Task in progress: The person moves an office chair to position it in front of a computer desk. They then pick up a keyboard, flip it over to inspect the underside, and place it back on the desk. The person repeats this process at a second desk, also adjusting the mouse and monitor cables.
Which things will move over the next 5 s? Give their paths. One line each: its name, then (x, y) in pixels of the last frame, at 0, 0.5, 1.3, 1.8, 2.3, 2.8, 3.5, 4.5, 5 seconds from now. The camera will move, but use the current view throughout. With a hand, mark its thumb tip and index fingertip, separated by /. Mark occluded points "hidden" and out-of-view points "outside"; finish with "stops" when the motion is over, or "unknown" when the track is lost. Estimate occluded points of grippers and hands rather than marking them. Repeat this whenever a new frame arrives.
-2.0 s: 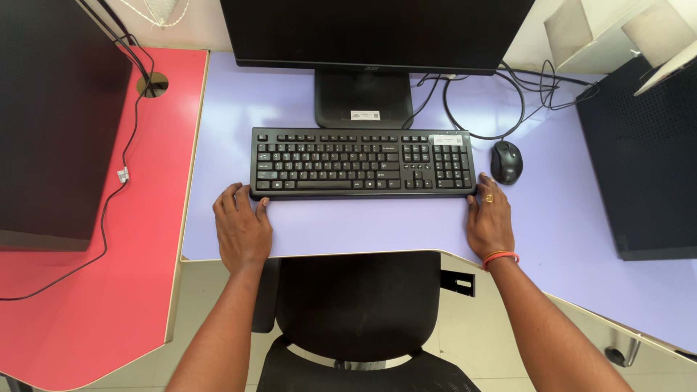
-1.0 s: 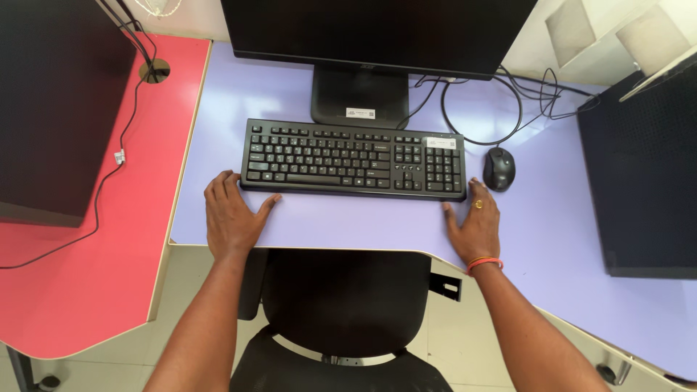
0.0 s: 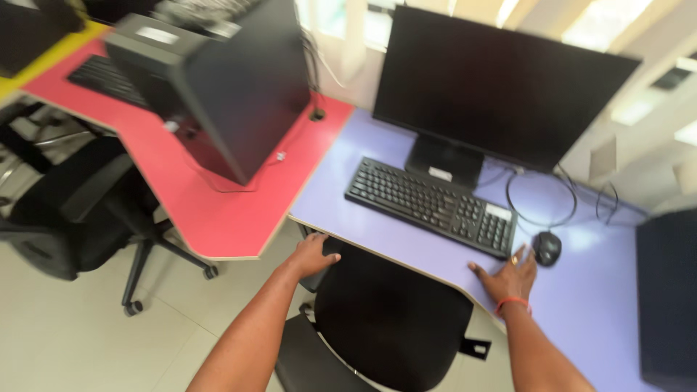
black office chair with armrests: hidden (69, 189) (69, 189) (69, 189) (69, 189) (69, 189) (69, 189) outside outside
left hand: (336, 256)/(323, 232) (358, 308)/(341, 290) (438, 382)/(409, 360) outside outside outside outside outside outside/(465, 387)
right hand: (469, 264)/(528, 247) (505, 330)/(524, 308) (570, 364)/(554, 336) outside outside outside outside outside outside

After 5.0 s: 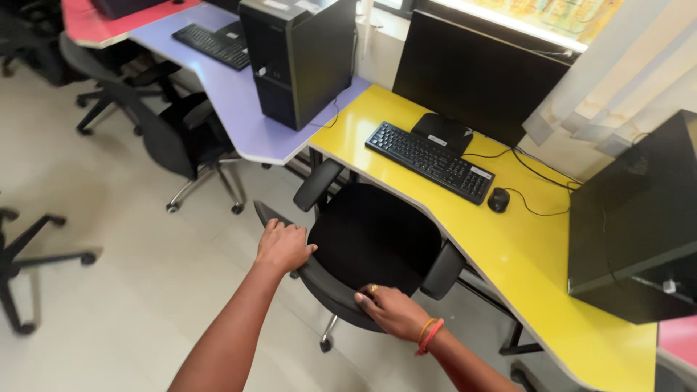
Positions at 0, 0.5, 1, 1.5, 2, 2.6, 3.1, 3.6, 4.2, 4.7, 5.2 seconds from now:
black office chair with armrests: (362, 253) (347, 253) (348, 245) (363, 254) (367, 249) (391, 261) stops
black keyboard with white sticker: (429, 162) (429, 162) (429, 162) (429, 162) (429, 162) (429, 162) (429, 162) (445, 151) (446, 159) (441, 154) (439, 155)
left hand: (314, 248)/(297, 240) (299, 222)/(292, 214) (302, 218)/(296, 211) (303, 250)/(285, 245) (327, 251)/(323, 237) (371, 202)/(366, 189) (390, 204)/(376, 182) (391, 196)/(375, 177) (388, 188)/(372, 183) (388, 187)/(374, 183) (382, 188)/(373, 184)
right hand: (358, 296)/(362, 301) (400, 303)/(403, 305) (420, 293)/(421, 290) (413, 319)/(415, 306) (393, 338)/(392, 319) (480, 261)/(510, 261) (483, 264)/(512, 259) (486, 256)/(514, 253) (485, 258)/(510, 256) (494, 255)/(512, 258) (498, 252)/(512, 259)

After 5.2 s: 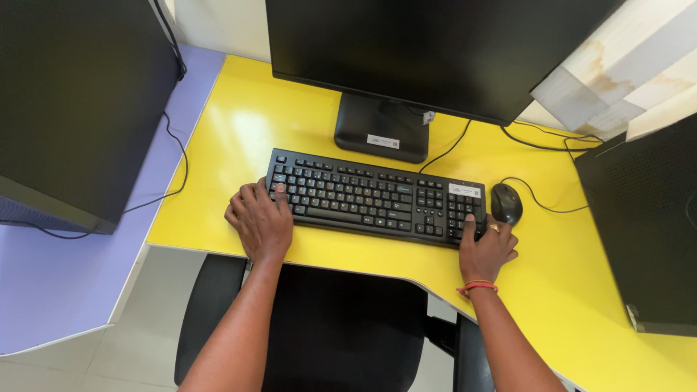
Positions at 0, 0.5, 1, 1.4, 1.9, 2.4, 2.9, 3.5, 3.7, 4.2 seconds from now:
black keyboard with white sticker: (376, 198) (374, 197) (371, 195) (375, 194) (380, 192) (383, 189) (384, 187) (389, 185) (387, 183) (393, 189)
left hand: (280, 188)/(264, 183) (280, 187)/(262, 184) (270, 189)/(260, 179) (263, 193)/(261, 178) (260, 196)/(262, 177) (261, 195)/(263, 176) (261, 195)/(262, 175) (269, 191)/(263, 168) (270, 190)/(262, 168) (277, 184)/(268, 171)
right hand: (468, 219)/(485, 218) (472, 221)/(484, 218) (493, 226)/(488, 215) (498, 233)/(493, 215) (496, 233)/(495, 213) (495, 232)/(497, 215) (498, 231)/(501, 215) (503, 231)/(512, 213) (502, 228)/(510, 211) (506, 240)/(513, 223)

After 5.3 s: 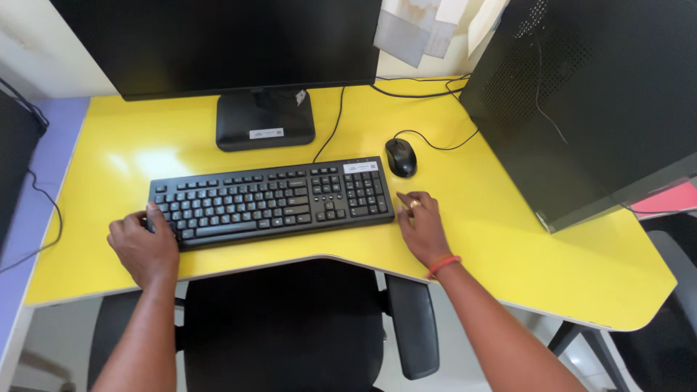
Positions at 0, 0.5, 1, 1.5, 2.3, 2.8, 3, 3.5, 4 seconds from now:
thin black keyboard cable: (335, 126) (335, 126) (335, 126) (335, 126) (335, 126) (335, 126) (335, 126) (319, 147) (321, 147)
left hand: (154, 207)/(147, 220) (171, 248)/(127, 246) (261, 251)/(208, 241) (236, 266)/(186, 251) (312, 201)/(293, 187) (346, 117)/(321, 92) (336, 109)/(314, 93) (327, 99)/(311, 85) (326, 89)/(299, 103)
right hand: (399, 210)/(398, 196) (405, 235)/(410, 216) (393, 225)/(400, 198) (403, 221)/(408, 193) (391, 256)/(392, 221) (414, 246)/(406, 236) (416, 235)/(411, 226) (385, 126)/(387, 115) (381, 133)/(382, 116)

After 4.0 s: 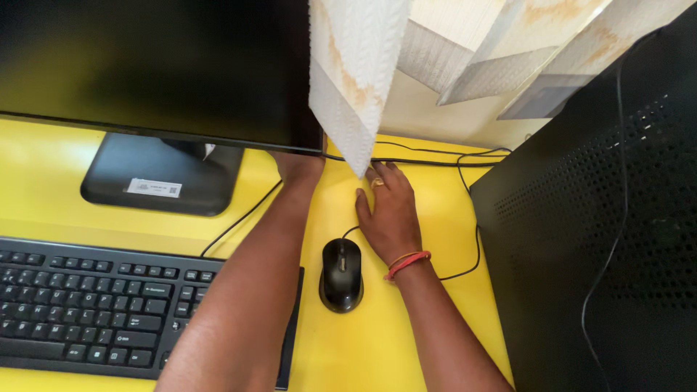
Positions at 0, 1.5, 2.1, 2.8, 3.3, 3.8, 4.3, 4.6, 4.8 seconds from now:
thin black keyboard cable: (261, 203) (227, 235) (303, 222) (314, 207) (314, 202) (320, 203) (311, 207) (308, 207) (327, 180)
left hand: (316, 114)/(285, 122) (277, 113)/(282, 106) (308, 165)/(311, 161) (320, 133)/(321, 140) (340, 129)/(327, 110) (295, 104)/(311, 101) (261, 122)/(284, 114) (334, 141)/(324, 146) (341, 134)/(320, 127)
right hand: (360, 191)/(368, 168) (360, 193)/(365, 166) (355, 192)/(358, 166) (355, 207)/(333, 172) (350, 209)/(349, 171) (349, 207)/(349, 165) (350, 205)/(349, 169) stops

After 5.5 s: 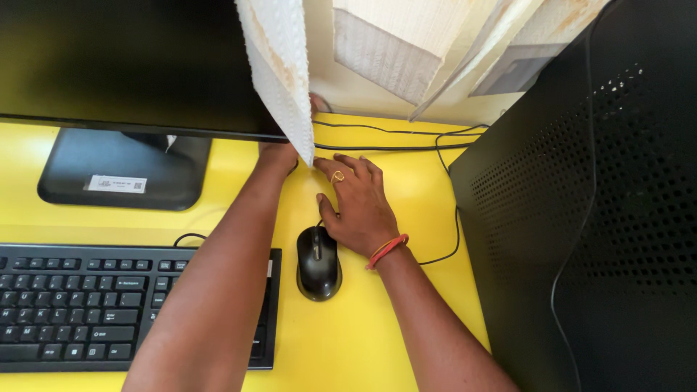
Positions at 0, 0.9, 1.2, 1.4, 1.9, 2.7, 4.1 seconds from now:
thin black keyboard cable: (192, 235) (266, 216) (278, 194) (281, 185) (275, 221) (129, 219) (188, 202)
left hand: (311, 106)/(310, 100) (290, 124)/(277, 102) (287, 165)/(264, 129) (265, 194)/(251, 160) (277, 266)/(261, 261) (83, 167)/(93, 189) (91, 183)/(28, 180)
right hand: (321, 199)/(317, 163) (322, 197)/(316, 161) (323, 192)/(317, 155) (326, 191)/(320, 153) (334, 184)/(327, 161) (282, 294)/(286, 256) (283, 284)/(296, 242)

